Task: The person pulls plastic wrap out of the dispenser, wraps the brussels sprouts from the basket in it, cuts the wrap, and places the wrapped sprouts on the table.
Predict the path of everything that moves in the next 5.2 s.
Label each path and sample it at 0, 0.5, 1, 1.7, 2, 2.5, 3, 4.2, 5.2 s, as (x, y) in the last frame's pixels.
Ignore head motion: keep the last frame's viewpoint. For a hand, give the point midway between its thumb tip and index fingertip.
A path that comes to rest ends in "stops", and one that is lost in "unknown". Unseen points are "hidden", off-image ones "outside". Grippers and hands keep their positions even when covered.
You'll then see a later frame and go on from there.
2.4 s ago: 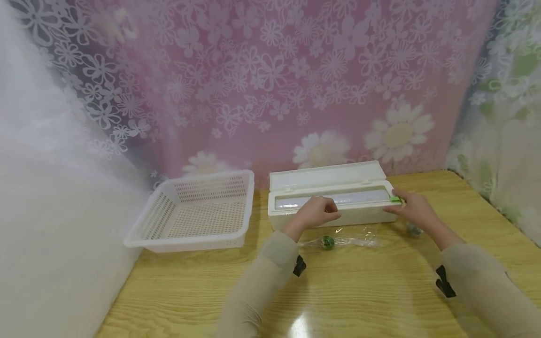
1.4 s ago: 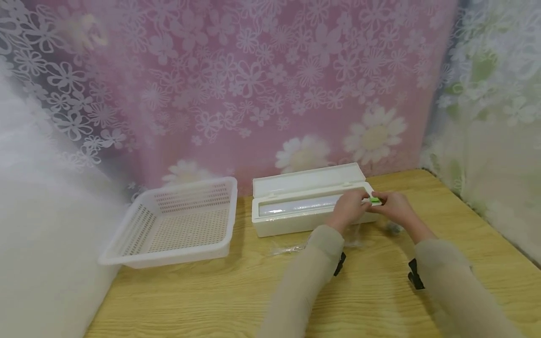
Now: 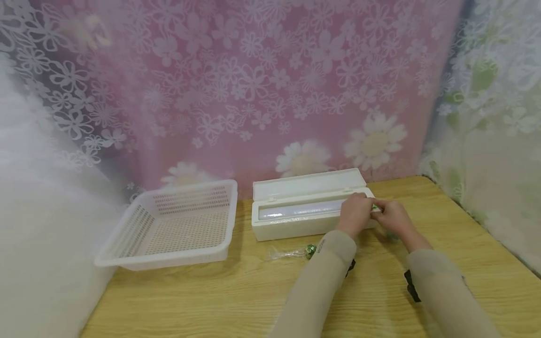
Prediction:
green slide cutter: (374, 207) (372, 206) (362, 208) (349, 209) (339, 209) (325, 210) (316, 211) (282, 216) (266, 218)
left hand: (376, 211) (372, 212) (363, 211) (346, 211) (338, 212) (325, 214) (318, 215) (284, 218) (271, 219)

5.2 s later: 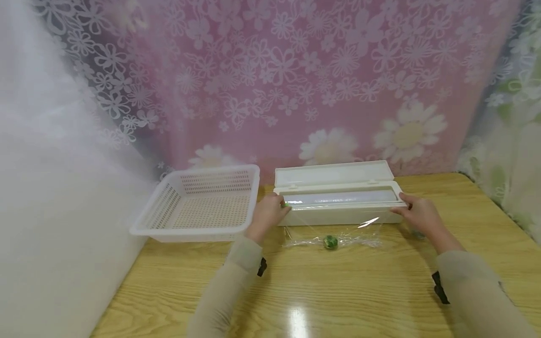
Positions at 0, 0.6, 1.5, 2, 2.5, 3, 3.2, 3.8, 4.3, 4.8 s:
left hand: (292, 208) (292, 206) (285, 208) (288, 206) (331, 214) (314, 227) (306, 226) (299, 251) (305, 239) (335, 243)
right hand: (399, 201) (399, 201) (398, 200) (397, 210) (393, 230) (401, 236) (397, 236) (391, 254) (385, 237) (340, 241)

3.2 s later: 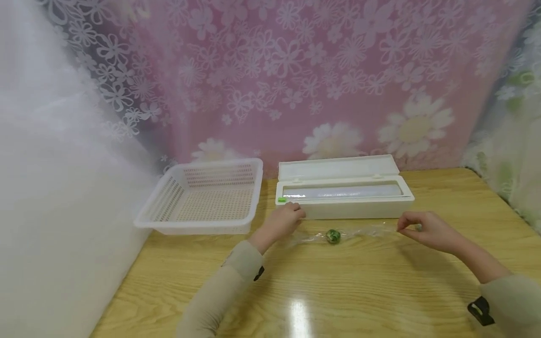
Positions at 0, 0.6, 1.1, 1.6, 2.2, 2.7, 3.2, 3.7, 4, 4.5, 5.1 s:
green brussels sprout: (333, 237) (333, 237) (333, 237) (336, 240) (333, 231) (331, 227) (332, 229) (332, 232) (337, 213) (337, 206) (334, 215)
sheet of clear plastic wrap: (343, 234) (343, 237) (343, 236) (336, 239) (333, 231) (331, 227) (332, 229) (332, 232) (333, 211) (334, 205) (332, 213)
left hand: (309, 221) (302, 246) (308, 234) (339, 238) (336, 233) (336, 229) (336, 230) (334, 234) (334, 210) (335, 207) (334, 214)
right hand: (402, 232) (395, 249) (389, 233) (343, 236) (337, 232) (335, 227) (335, 230) (336, 239) (342, 221) (340, 213) (335, 223)

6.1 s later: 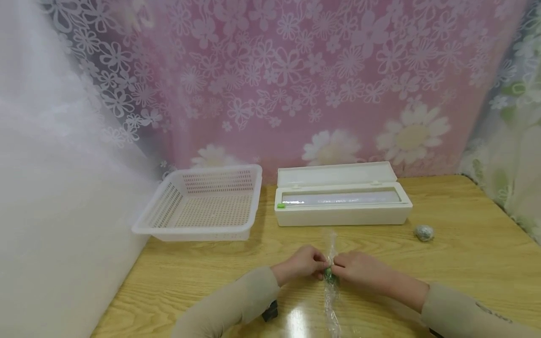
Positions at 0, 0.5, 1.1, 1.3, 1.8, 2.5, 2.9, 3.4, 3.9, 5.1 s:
green brussels sprout: (330, 274) (328, 275) (328, 268) (327, 267) (329, 271) (331, 267) (330, 267) (327, 263) (327, 258) (328, 262)
sheet of clear plastic wrap: (330, 281) (327, 282) (329, 279) (325, 262) (328, 261) (340, 260) (339, 260) (336, 259) (328, 255) (328, 258)
left hand: (334, 267) (327, 268) (329, 268) (331, 267) (333, 266) (335, 262) (335, 260) stops
right hand: (343, 271) (336, 275) (336, 269) (334, 271) (332, 266) (337, 264) (336, 262) (345, 259) (339, 256) (335, 256)

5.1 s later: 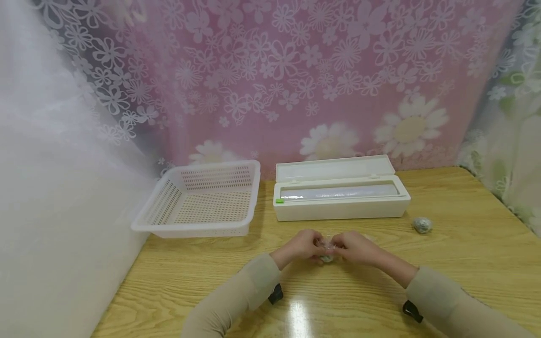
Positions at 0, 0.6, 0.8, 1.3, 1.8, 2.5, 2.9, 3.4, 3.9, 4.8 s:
green brussels sprout: (327, 256) (327, 243) (327, 243) (328, 246) (327, 248) (325, 249) (326, 250) (326, 245) (328, 255) (324, 270)
sheet of clear plastic wrap: (327, 253) (327, 242) (327, 242) (328, 244) (333, 252) (336, 261) (332, 264) (327, 255) (326, 262) (322, 272)
left hand: (333, 251) (335, 244) (334, 242) (336, 242) (333, 242) (328, 240) (329, 243) (329, 245) (328, 251) (321, 266)
right hand: (334, 250) (335, 244) (335, 244) (337, 244) (334, 244) (333, 241) (333, 242) (333, 241) (334, 254) (329, 262)

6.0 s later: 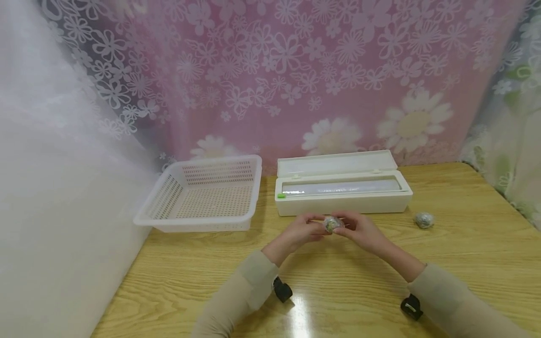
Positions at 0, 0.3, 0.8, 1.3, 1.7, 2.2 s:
green brussels sprout: (330, 224) (331, 223) (334, 226) (332, 221) (333, 224) (363, 225)
sheet of clear plastic wrap: (330, 224) (331, 223) (334, 226) (332, 221) (333, 224) (363, 225)
right hand: (336, 222) (336, 222) (337, 224) (334, 220) (335, 222) (365, 226)

